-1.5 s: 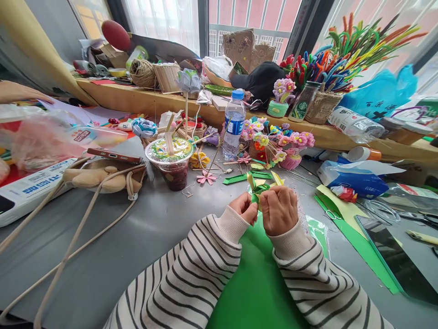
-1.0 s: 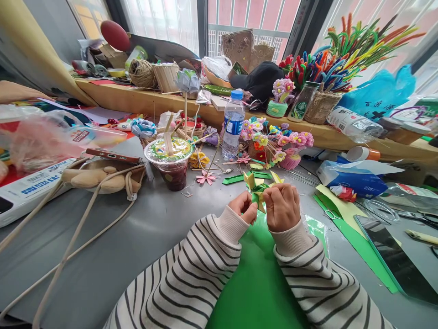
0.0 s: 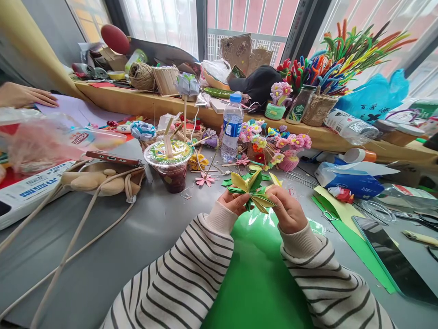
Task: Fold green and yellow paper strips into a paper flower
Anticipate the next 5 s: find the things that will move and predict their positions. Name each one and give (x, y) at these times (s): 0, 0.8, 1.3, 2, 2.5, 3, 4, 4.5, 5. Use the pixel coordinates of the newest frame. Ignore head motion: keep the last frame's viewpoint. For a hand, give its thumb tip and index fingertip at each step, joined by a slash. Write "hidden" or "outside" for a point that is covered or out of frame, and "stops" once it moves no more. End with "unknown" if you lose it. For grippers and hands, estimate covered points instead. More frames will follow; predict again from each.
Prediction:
green and yellow folded paper flower: (250, 191) (248, 194) (260, 184) (255, 188) (256, 189) (256, 188) (251, 187) stops
left hand: (249, 196)/(249, 187) (250, 197)/(249, 188) (251, 194)/(240, 189) (255, 198)/(247, 194) (257, 198)/(247, 196) (257, 197)/(248, 196) (257, 199)/(247, 199) stops
right hand: (270, 197)/(266, 204) (262, 208)/(258, 206) (265, 198)/(263, 199) (258, 202)/(257, 202) (260, 199)/(259, 200) (260, 197)/(260, 199) (255, 198)/(256, 198) stops

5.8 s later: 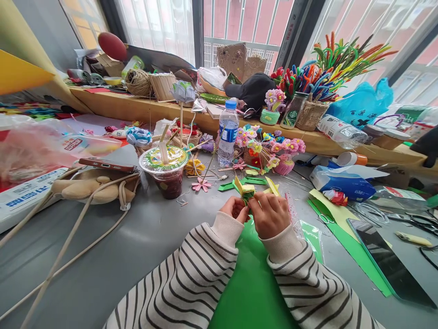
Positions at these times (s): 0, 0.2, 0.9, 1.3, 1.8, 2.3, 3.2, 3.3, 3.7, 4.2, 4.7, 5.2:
right hand: (254, 203)/(250, 201) (251, 202)/(250, 203) (257, 201)/(258, 201) (254, 204)/(257, 203) (257, 202)/(257, 203) (258, 203)/(257, 203) (257, 202)/(256, 201) (257, 202)/(257, 203) (259, 204)/(259, 207) (260, 203)/(258, 204) stops

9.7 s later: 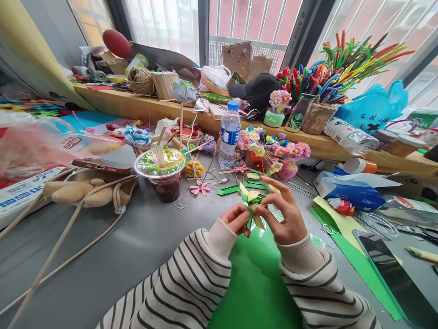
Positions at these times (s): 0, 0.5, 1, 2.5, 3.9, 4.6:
green and yellow folded paper flower: (252, 203) (243, 199) (252, 208) (248, 220) (240, 203) (241, 203)
left hand: (251, 212)/(248, 217) (242, 209)/(246, 208) (248, 220)/(252, 224) (248, 233)/(244, 211) (243, 215)/(235, 197) (249, 217)/(227, 190)
right hand: (256, 208)/(260, 210) (257, 213)/(257, 211) (255, 226)/(257, 194) (251, 235)/(251, 211) (254, 224)/(260, 200) (250, 216)/(251, 209)

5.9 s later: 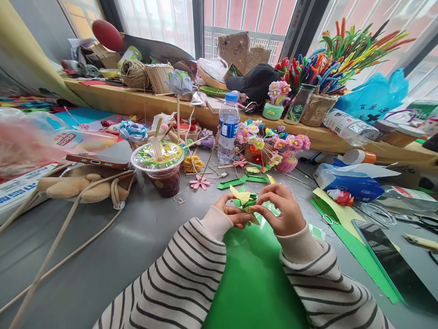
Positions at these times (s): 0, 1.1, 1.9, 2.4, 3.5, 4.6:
green and yellow folded paper flower: (244, 200) (241, 190) (236, 189) (239, 188) stops
left hand: (254, 217)/(239, 200) (245, 198)/(240, 197) (241, 195)/(239, 196) (238, 198)/(234, 194) (243, 200)/(229, 197) (249, 205)/(246, 209)
right hand: (254, 207)/(256, 207) (255, 203)/(254, 207) (245, 206)/(243, 215) (245, 207)/(245, 211) (249, 205)/(249, 209) (247, 213)/(243, 204)

